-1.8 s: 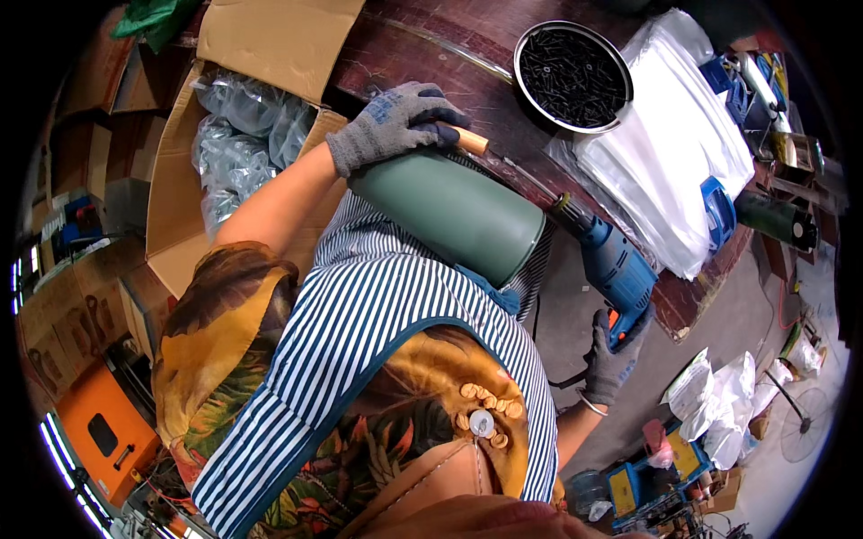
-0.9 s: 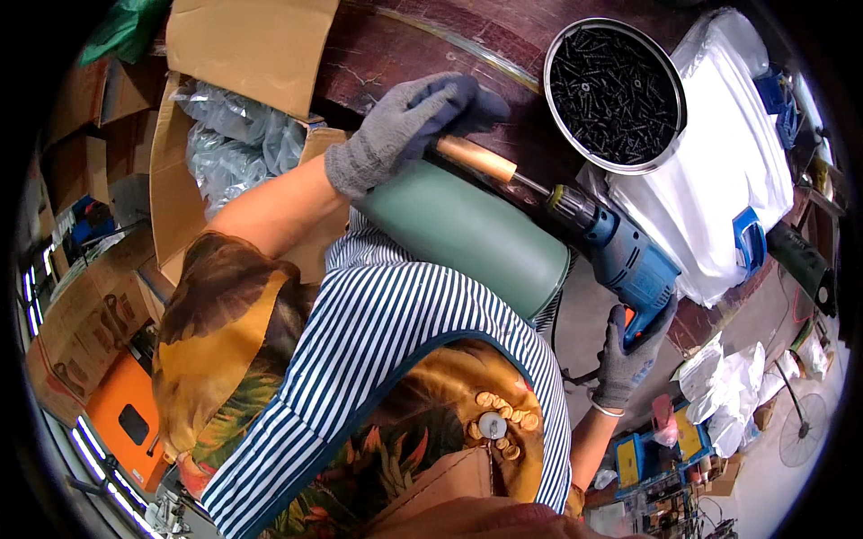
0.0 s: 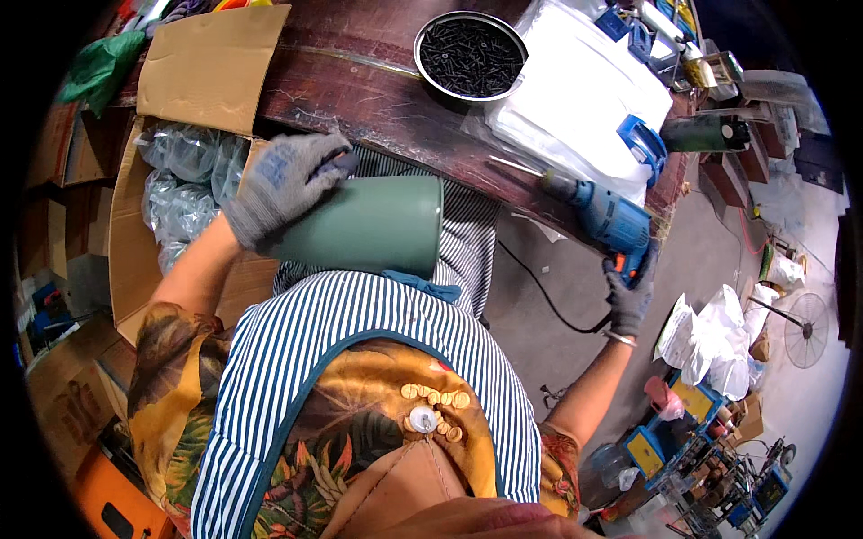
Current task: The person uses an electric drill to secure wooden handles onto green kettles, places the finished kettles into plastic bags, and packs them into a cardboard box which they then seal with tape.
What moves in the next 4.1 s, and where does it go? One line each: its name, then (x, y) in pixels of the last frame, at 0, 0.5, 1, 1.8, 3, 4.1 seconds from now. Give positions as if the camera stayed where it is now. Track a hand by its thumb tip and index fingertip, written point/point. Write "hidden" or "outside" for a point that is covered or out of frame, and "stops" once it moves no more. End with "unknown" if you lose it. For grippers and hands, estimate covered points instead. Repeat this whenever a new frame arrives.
blue electric drill: (611, 218) (634, 222) stops
green kettle with wooden handle: (353, 224) (414, 155) (401, 177) (401, 177) (401, 177) (159, 248)
clear plastic bag: (580, 101) (580, 101) (598, 85) (457, 47) (388, 145) (149, 248)
left hand: (343, 169)/(343, 149) (480, 238)/(485, 230) (470, 18)/(485, 9) (394, 55)/(414, 25) (319, 227)/(325, 195) (176, 223)/(171, 224)
right hand: (608, 262)/(656, 242) (590, 120)/(616, 122) (646, 126)/(636, 115) (538, 250)/(518, 209) (456, 276)/(454, 257) (445, 262)/(437, 235)

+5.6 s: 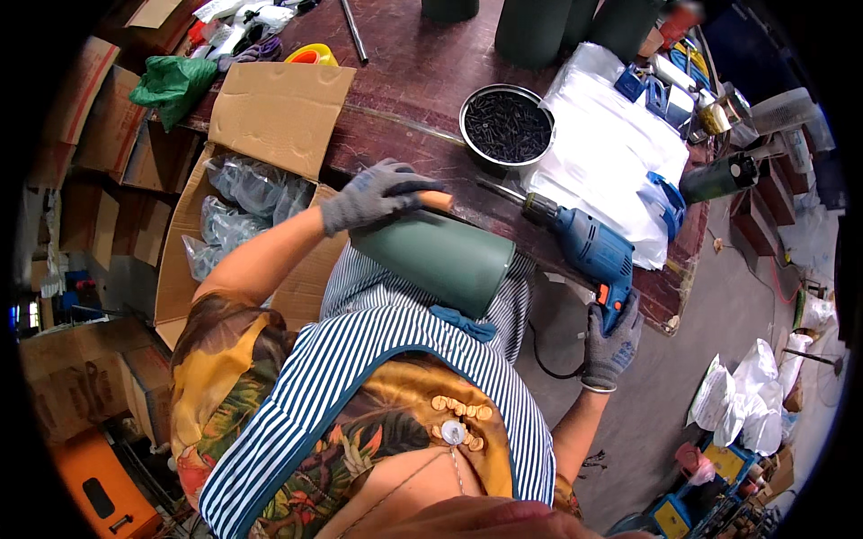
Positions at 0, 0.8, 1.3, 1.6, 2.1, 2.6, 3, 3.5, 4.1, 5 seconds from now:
blue electric drill: (596, 249) (591, 257) (581, 254) (569, 250) (570, 249) (570, 249) (591, 276) (593, 279) (588, 278) (573, 264)
small black screw: hidden hidden hidden (458, 163) (461, 160) (451, 158) (479, 201) (473, 219) hidden hidden
left hand: (412, 207)/(435, 182) (481, 109)/(488, 100) (441, 147)/(445, 154) (443, 143)/(451, 151) (450, 148)/(457, 156) (443, 143)/(441, 131) (411, 206)/(428, 180) (413, 205)/(432, 179) (412, 206)/(432, 179) (414, 148)/(428, 157)
right hand: (597, 310)/(638, 290) (585, 319)/(631, 299) (566, 308)/(614, 299) (560, 306)/(607, 295) (559, 306)/(605, 300) (558, 297)/(610, 290) (584, 330)/(625, 314) (591, 333)/(630, 310) (587, 332)/(629, 308) (575, 306)/(616, 283)

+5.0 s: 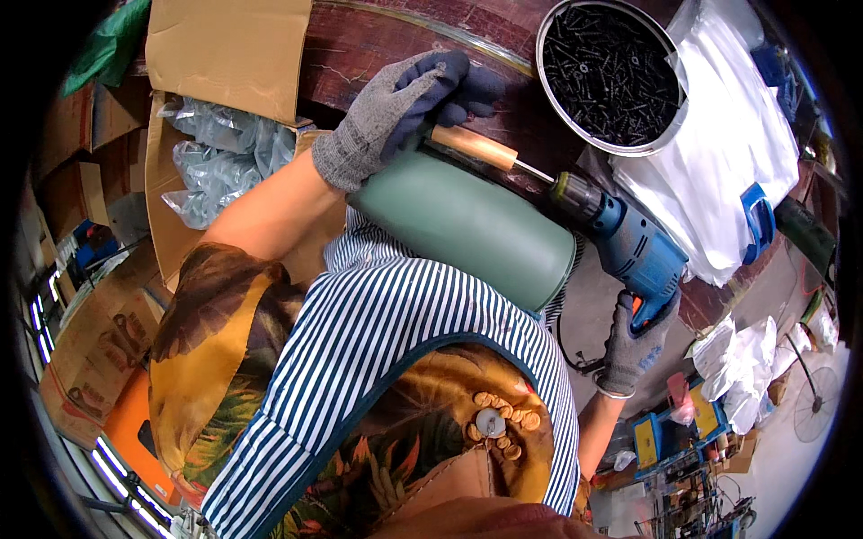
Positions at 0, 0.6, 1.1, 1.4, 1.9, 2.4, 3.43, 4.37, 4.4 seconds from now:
blue electric drill: (639, 251) (655, 253) (712, 266) (717, 289) stops
green kettle with wooden handle: (461, 226) (469, 245) (477, 169) (509, 181) (497, 194) (497, 194) (454, 226) (291, 272) (286, 272)
clear plastic bag: (721, 155) (721, 155) (721, 155) (721, 155) (716, 122) (628, 100) (448, 209) (294, 267) (286, 264)
left hand: (454, 73)/(475, 79) (474, 181)/(485, 136) (531, 249)/(529, 241) (558, 289)/(573, 283) (740, 128)/(726, 100) (555, 31)/outside (421, 217)/(465, 202) (319, 265)/(319, 250) (316, 263)/(315, 246)
right hand: (626, 297)/(675, 286) (635, 290)/(691, 287) (716, 295)/(746, 285) (702, 120)/(716, 125) (747, 104)/(741, 84) (684, 256)/(673, 227) (555, 285)/(558, 264) (559, 244)/(560, 211) (559, 246)/(561, 213)

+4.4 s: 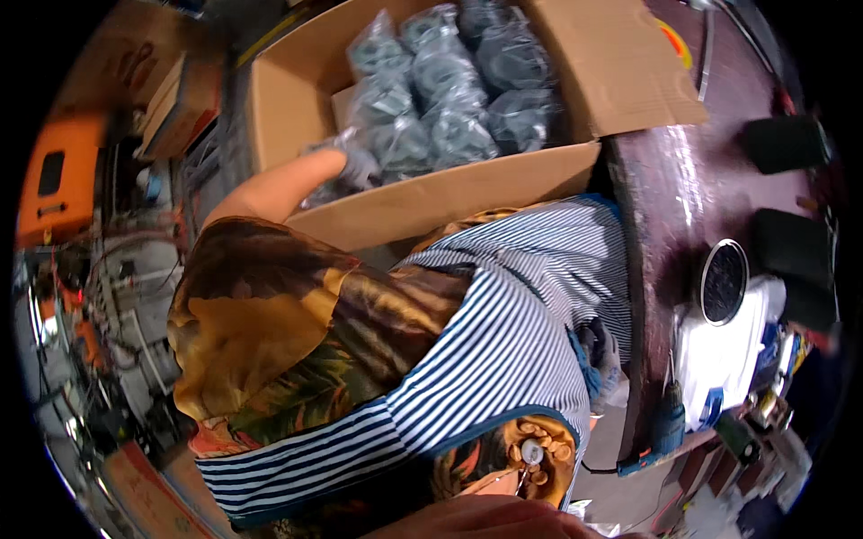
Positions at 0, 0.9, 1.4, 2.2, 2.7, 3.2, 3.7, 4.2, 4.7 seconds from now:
blue electric drill: (667, 426) (667, 426) (655, 416) (648, 384) stops
green kettle with wooden handle: (789, 243) (795, 239) (759, 169) (597, 282) stops
right hand: (583, 344)/(600, 323) (639, 449)/(652, 454) (632, 440)/(654, 457) (609, 421)/(633, 439) (604, 419)/(630, 438) (601, 412)/(624, 431) (601, 411)/(624, 430) unknown

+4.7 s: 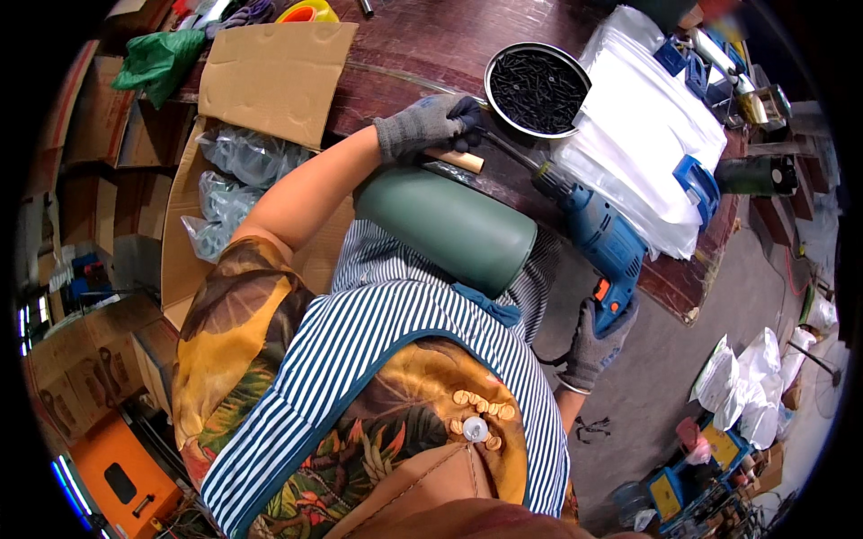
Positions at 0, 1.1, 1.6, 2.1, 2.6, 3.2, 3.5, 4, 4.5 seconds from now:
blue electric drill: (605, 239) (621, 260) (610, 246) (606, 235) (607, 234) (606, 235) (610, 238) (596, 228) (659, 242)
small black screw: (483, 132) (492, 178) hidden hidden hidden hidden hidden hidden hidden
left hand: (472, 124)/(468, 129) (430, 171)/(439, 141) (433, 171)/(439, 142) (433, 172)/(442, 146) (433, 172)/(438, 149) (433, 122)/(456, 126) (428, 114)/(455, 118) (446, 141)/(453, 122) (470, 198)/(467, 174)
right hand: (589, 301)/(635, 295) (614, 316)/(655, 294) (606, 305)/(649, 282) (605, 300)/(648, 270) (606, 293)/(655, 262) (613, 296)/(658, 264) (615, 298)/(659, 270) (587, 283)/(646, 257) (665, 284)/(697, 264)

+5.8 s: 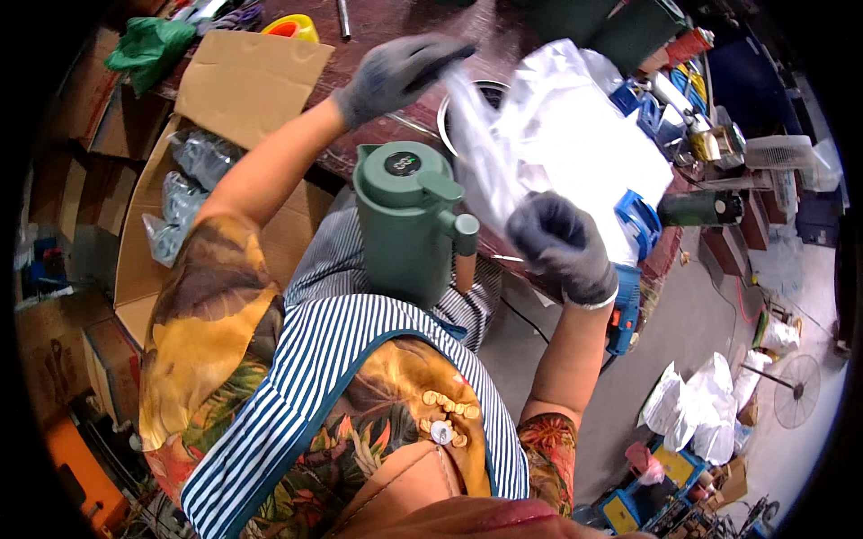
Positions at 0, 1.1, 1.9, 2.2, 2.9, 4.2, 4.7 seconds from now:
blue electric drill: (622, 296) (622, 296) (622, 296) (622, 296) (622, 296) (598, 250) (599, 263)
green kettle with wooden handle: (407, 222) (407, 222) (246, 200) (178, 306) hidden hidden hidden
green kettle with wooden handle: hidden outside outside outside outside (446, 242) (457, 256)
clear plastic bag: (496, 141) (372, 164) (230, 216) (171, 310) hidden hidden hidden
left hand: (440, 72)/(469, 50) (324, 257)/(327, 245) (174, 219)/(178, 182) (206, 291)/(195, 286) (368, 19)/outside (369, 198)/(375, 161) (426, 139)/(431, 105)
right hand: (535, 257)/(519, 208) (444, 252)/(437, 232) (469, 314)/(471, 293) (474, 268)/(469, 250) (532, 291)/(541, 265) (597, 306)/(630, 294) (583, 317)/(633, 291)

